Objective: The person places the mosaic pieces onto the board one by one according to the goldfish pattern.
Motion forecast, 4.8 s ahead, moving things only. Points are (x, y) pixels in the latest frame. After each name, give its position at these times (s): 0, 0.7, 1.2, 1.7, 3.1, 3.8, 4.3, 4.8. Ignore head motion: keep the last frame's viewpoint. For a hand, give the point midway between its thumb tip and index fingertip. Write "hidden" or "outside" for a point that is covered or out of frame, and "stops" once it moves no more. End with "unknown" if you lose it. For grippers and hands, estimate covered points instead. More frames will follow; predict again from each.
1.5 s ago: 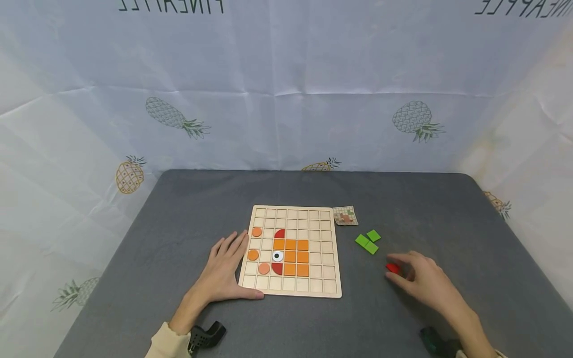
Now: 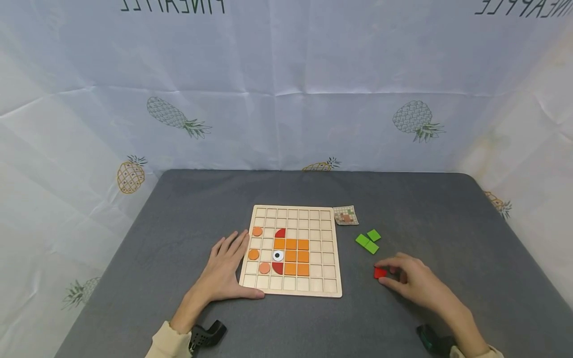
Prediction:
red quarter-circle tile: (380, 272) (376, 274) (360, 269) (337, 269) (320, 273) (315, 271) stops
right hand: (379, 278) (374, 278) (357, 274) (335, 275) (317, 278) (313, 276) (313, 274) (317, 269)

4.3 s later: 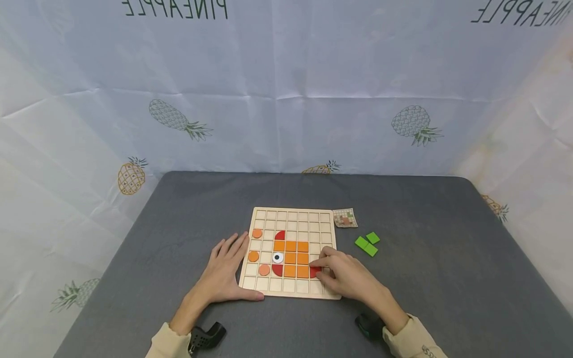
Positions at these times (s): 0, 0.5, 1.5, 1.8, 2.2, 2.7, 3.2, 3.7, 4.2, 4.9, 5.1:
green square tile: (371, 250) (371, 250) (371, 250) (371, 250) (370, 250) (372, 248) (365, 241) (345, 237) (324, 233) (316, 235) (315, 236)
right hand: (312, 275) (317, 271) (367, 253) (373, 257) (375, 257) (377, 253) (368, 247) (348, 242) (327, 237) (317, 238) (317, 238)

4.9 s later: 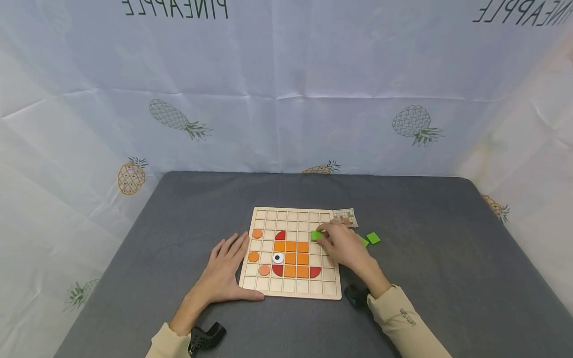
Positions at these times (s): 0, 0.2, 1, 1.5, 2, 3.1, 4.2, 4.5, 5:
green square tile: (365, 243) (365, 243) (365, 243) (365, 243) (365, 243) (360, 241) (353, 237) (346, 234) (322, 226)
right hand: (317, 238) (317, 238) (317, 239) (330, 235) (353, 238) (359, 246) (352, 239) (344, 235) (319, 229)

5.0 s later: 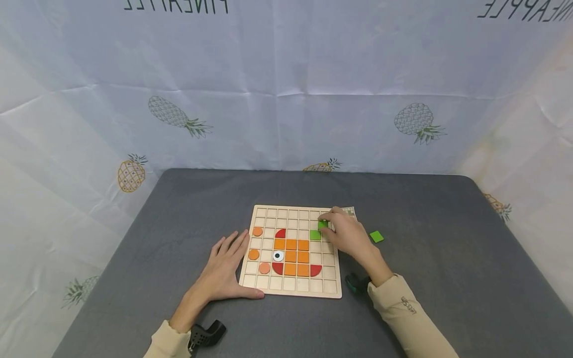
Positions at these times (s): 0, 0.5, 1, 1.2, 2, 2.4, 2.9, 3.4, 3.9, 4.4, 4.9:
green square tile: (377, 237) (377, 237) (377, 237) (377, 237) (377, 237) (377, 236) (374, 236) (369, 236) (356, 237) (341, 237) (330, 236)
right hand: (320, 228) (311, 226) (322, 224) (336, 226) (375, 238) (377, 240) (373, 241) (369, 241) (355, 239) (340, 239) (328, 238)

